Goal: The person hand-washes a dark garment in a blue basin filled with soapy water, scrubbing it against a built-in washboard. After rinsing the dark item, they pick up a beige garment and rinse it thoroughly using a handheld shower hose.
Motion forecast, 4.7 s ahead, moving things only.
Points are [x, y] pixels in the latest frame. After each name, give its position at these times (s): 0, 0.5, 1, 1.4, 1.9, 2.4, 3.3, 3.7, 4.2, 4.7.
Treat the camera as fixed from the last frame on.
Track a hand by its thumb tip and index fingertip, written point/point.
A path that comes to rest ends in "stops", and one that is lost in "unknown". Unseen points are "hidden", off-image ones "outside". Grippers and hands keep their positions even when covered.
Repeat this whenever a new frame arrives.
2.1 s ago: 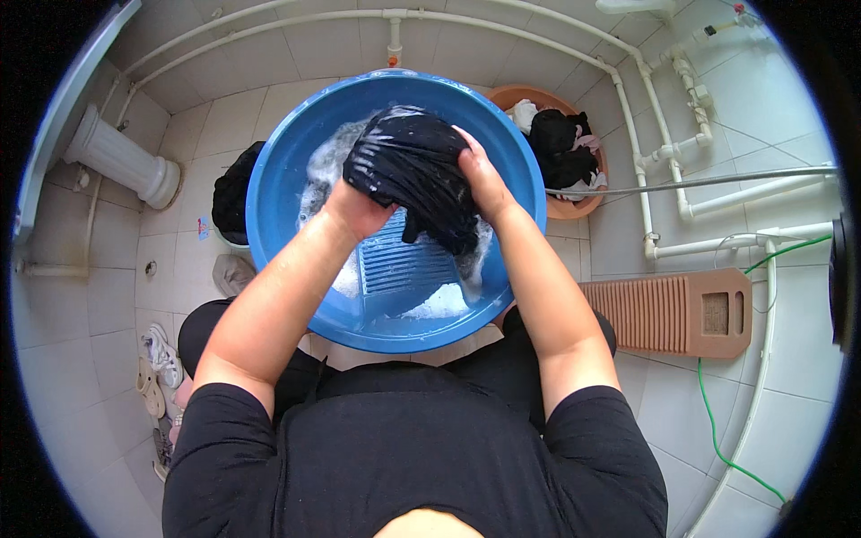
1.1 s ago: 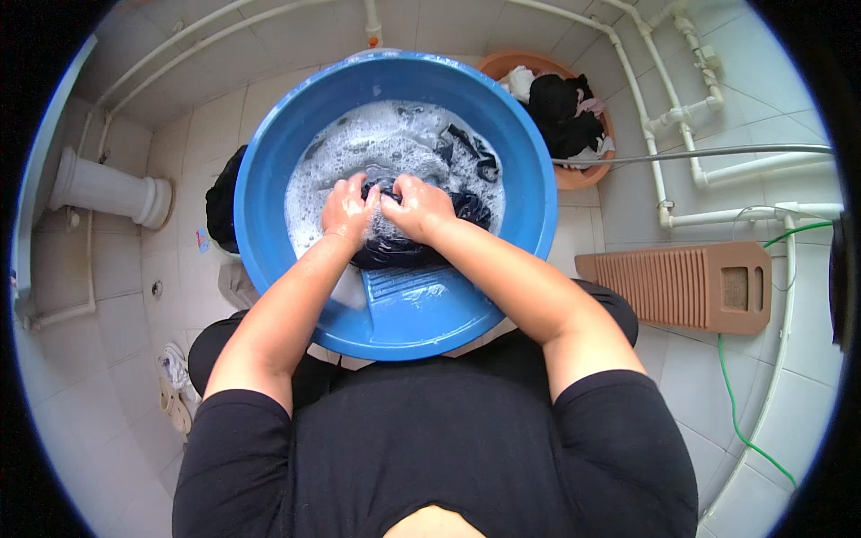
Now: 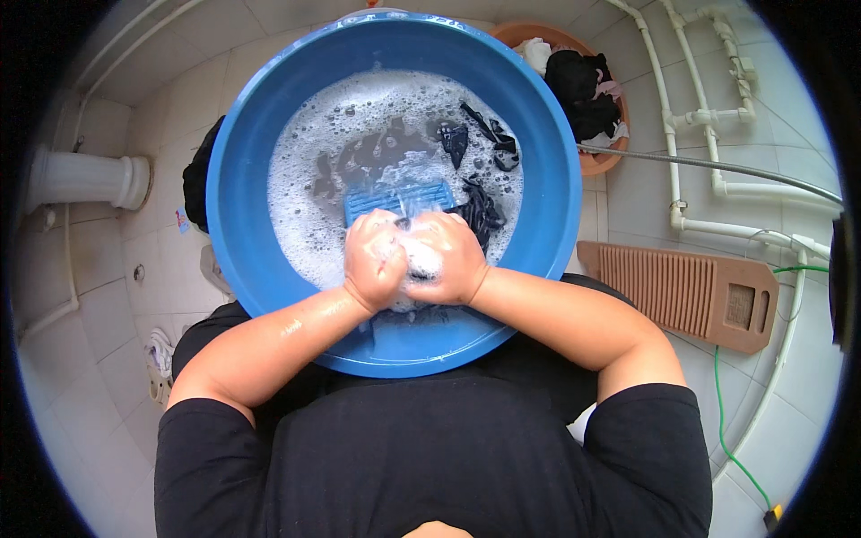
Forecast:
dark wet garment: [414, 276] [423, 248] [355, 142] [348, 139] [391, 119] [361, 30] [404, 198] [406, 218] [412, 260] [415, 233]
left hand: [402, 250]/[400, 235] [397, 197]/[392, 206] [312, 186]/[300, 169] [356, 213]/[338, 173] [357, 217]/[323, 157] [374, 120]/[337, 74] [317, 222]/[325, 196] [398, 236]/[378, 206] [392, 227]/[391, 217] [389, 206]/[386, 201]
right hand: [405, 281]/[407, 239] [399, 232]/[405, 198] [422, 139]/[427, 115] [427, 136]/[424, 119] [420, 86]/[422, 60] unknown

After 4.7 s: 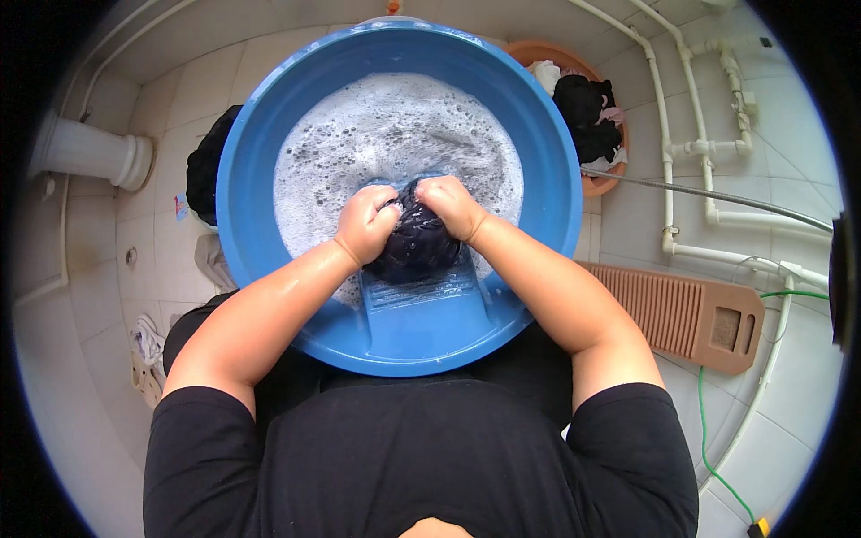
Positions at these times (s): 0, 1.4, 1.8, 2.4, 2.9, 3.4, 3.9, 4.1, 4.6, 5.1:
dark wet garment: [414, 239] outside outside [208, 66] [229, 158] stops
beige trousers: [213, 261] [213, 261] [213, 261] [213, 261] [213, 261] [241, 305] [133, 361] [97, 424] [141, 301] [137, 365]
left hand: [397, 209]/[394, 205] [171, 180]/[160, 145] [95, 193]/[96, 178] [105, 170]/[126, 141] [140, 287]/[147, 275] [263, 326]/[273, 331] [124, 376]/[116, 371] [85, 422]/[76, 418] [152, 416]/[109, 377] [128, 367]/[117, 332]
right hand: [419, 196]/[423, 207] [124, 78]/[128, 24] unknown

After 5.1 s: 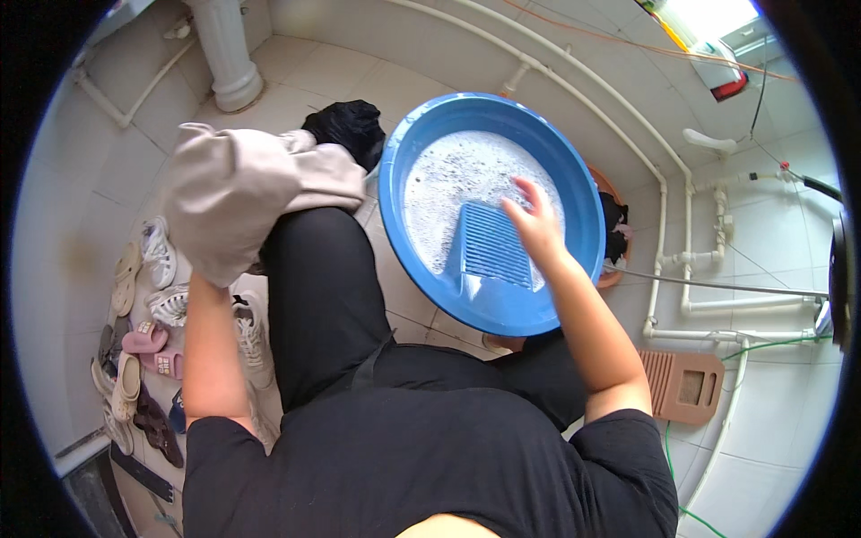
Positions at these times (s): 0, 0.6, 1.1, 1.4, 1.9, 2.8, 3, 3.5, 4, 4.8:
blue washboard basin: [491, 214] [487, 211] [503, 177] [514, 155] [543, 92] [536, 70] [532, 103] [508, 197] [500, 208] [507, 226]
beige trousers: [249, 188] [385, 229] [411, 209] [422, 189] [460, 179] [472, 203] [450, 181] [379, 172] [365, 58] [496, 231]
left hand: [240, 180]/[240, 155] [393, 198]/[397, 190] [406, 144]/[415, 143] [419, 128]/[426, 126] [439, 126]/[453, 137] [462, 139]/[484, 148] [450, 118]/[463, 137] [375, 103]/[376, 98] outside [489, 270]/[491, 242]
right hand: [501, 203]/[514, 179] [578, 276]/[577, 275] [625, 217]/[621, 220] [638, 190]/[635, 194] [642, 56]/[645, 60] outside/[612, 5] [660, 116]/[660, 121] [590, 272]/[585, 268] [561, 292]/[561, 288] [762, 297]/[766, 293]

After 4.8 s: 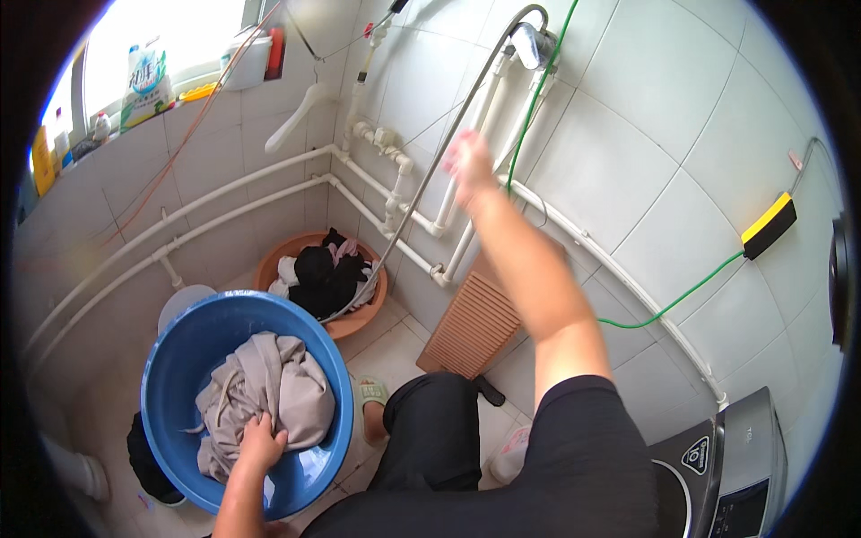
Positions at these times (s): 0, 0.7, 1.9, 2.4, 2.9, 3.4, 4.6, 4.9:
beige trousers: [266, 401] [264, 407] [264, 405] [264, 405] [264, 405] [208, 388] [182, 447] [191, 446]
metal shower hose: [428, 175] [428, 175] [484, 261] [367, 304] [426, 327] [440, 315] [438, 330] [428, 316]
left hand: [286, 437]/[268, 417] [283, 438]/[262, 420] [261, 413]/[244, 393] [249, 355]/[258, 360] [303, 406]/[262, 374] [162, 394]/[161, 386] [147, 469]/[156, 463] [161, 464]/[169, 460]
right hand: [458, 142]/[459, 133] [409, 135]/[413, 108] [366, 267]/[366, 267] [300, 396]/[298, 384] [327, 314]/[319, 311] [326, 322]/[319, 311] [327, 341]/[319, 335] [324, 334]/[322, 325]

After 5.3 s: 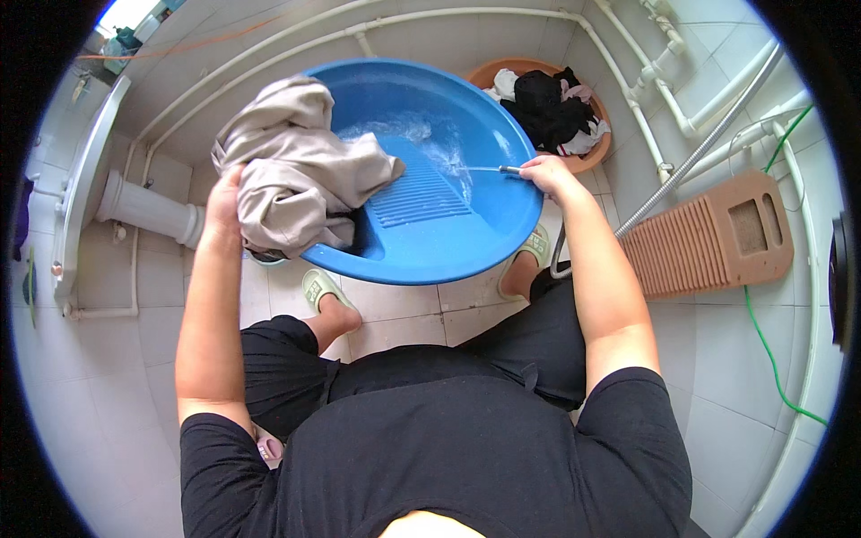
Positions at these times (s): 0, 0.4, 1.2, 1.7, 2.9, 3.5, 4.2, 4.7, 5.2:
blue washboard basin: [410, 172] [445, 149] [517, 115] [413, 195] stops
beige trousers: [299, 164] [359, 106] [395, 149] [356, 242] [405, 176] [399, 177] [410, 176] [320, 149] [360, 186]
metal shower hose: [652, 202] [664, 188] [662, 193] [669, 187] [665, 208] [668, 190] [671, 184] [654, 198] [651, 193]
left hand: [246, 162]/[268, 158] [331, 78]/[338, 51] [318, 132]/[315, 97] [270, 234]/[281, 226] [383, 247]/[378, 222] [383, 259]/[379, 237] [401, 204]/[395, 180] [198, 88]/[220, 74] [387, 217]/[391, 162]
right hand: [517, 173]/[517, 170] [519, 185]/[518, 181] [533, 177]/[534, 181] [523, 165]/[524, 160] [534, 158]/[536, 148] [511, 154]/[511, 142] [519, 155]/[519, 150] stops

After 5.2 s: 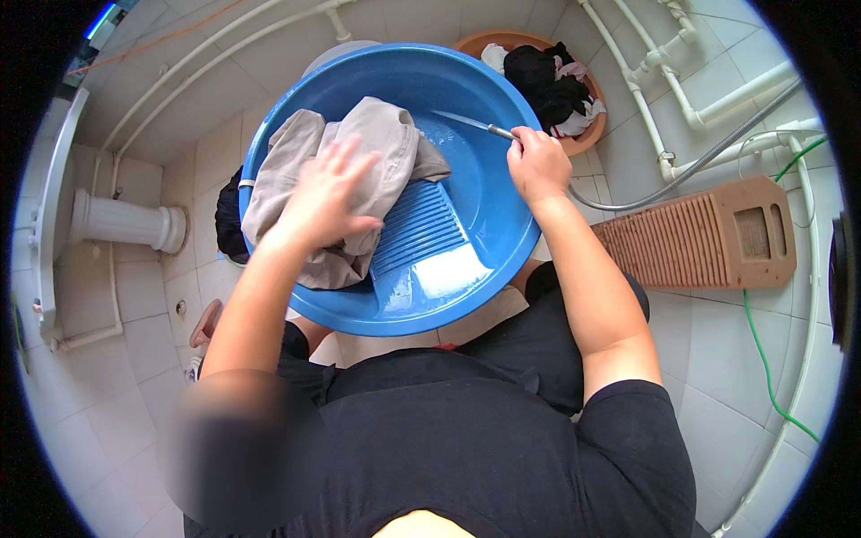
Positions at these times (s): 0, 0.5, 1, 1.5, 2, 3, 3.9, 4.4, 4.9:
beige trousers: [336, 182] [334, 184] [334, 178] [299, 133] [333, 181] [338, 172] [328, 177] stops
metal shower hose: [659, 192] [655, 193] [660, 187] [658, 186] [649, 184] [663, 177] [714, 143] [710, 152] [689, 155]
left hand: [370, 221]/[371, 157] [302, 175]/[320, 162] [322, 221]/[329, 207] [231, 105]/[254, 88] [338, 208]/[331, 184] [316, 189]/[308, 161] [340, 232]/[359, 223] [351, 227]/[367, 216] [327, 234]/[347, 221]
right hand: [515, 141]/[515, 135] [510, 141]/[511, 136] [509, 137]/[510, 131] [508, 136]/[509, 129] [505, 139]/[506, 131] [507, 150]/[509, 146] [529, 137]/[539, 130] [525, 139]/[536, 131] [525, 153]/[534, 143]

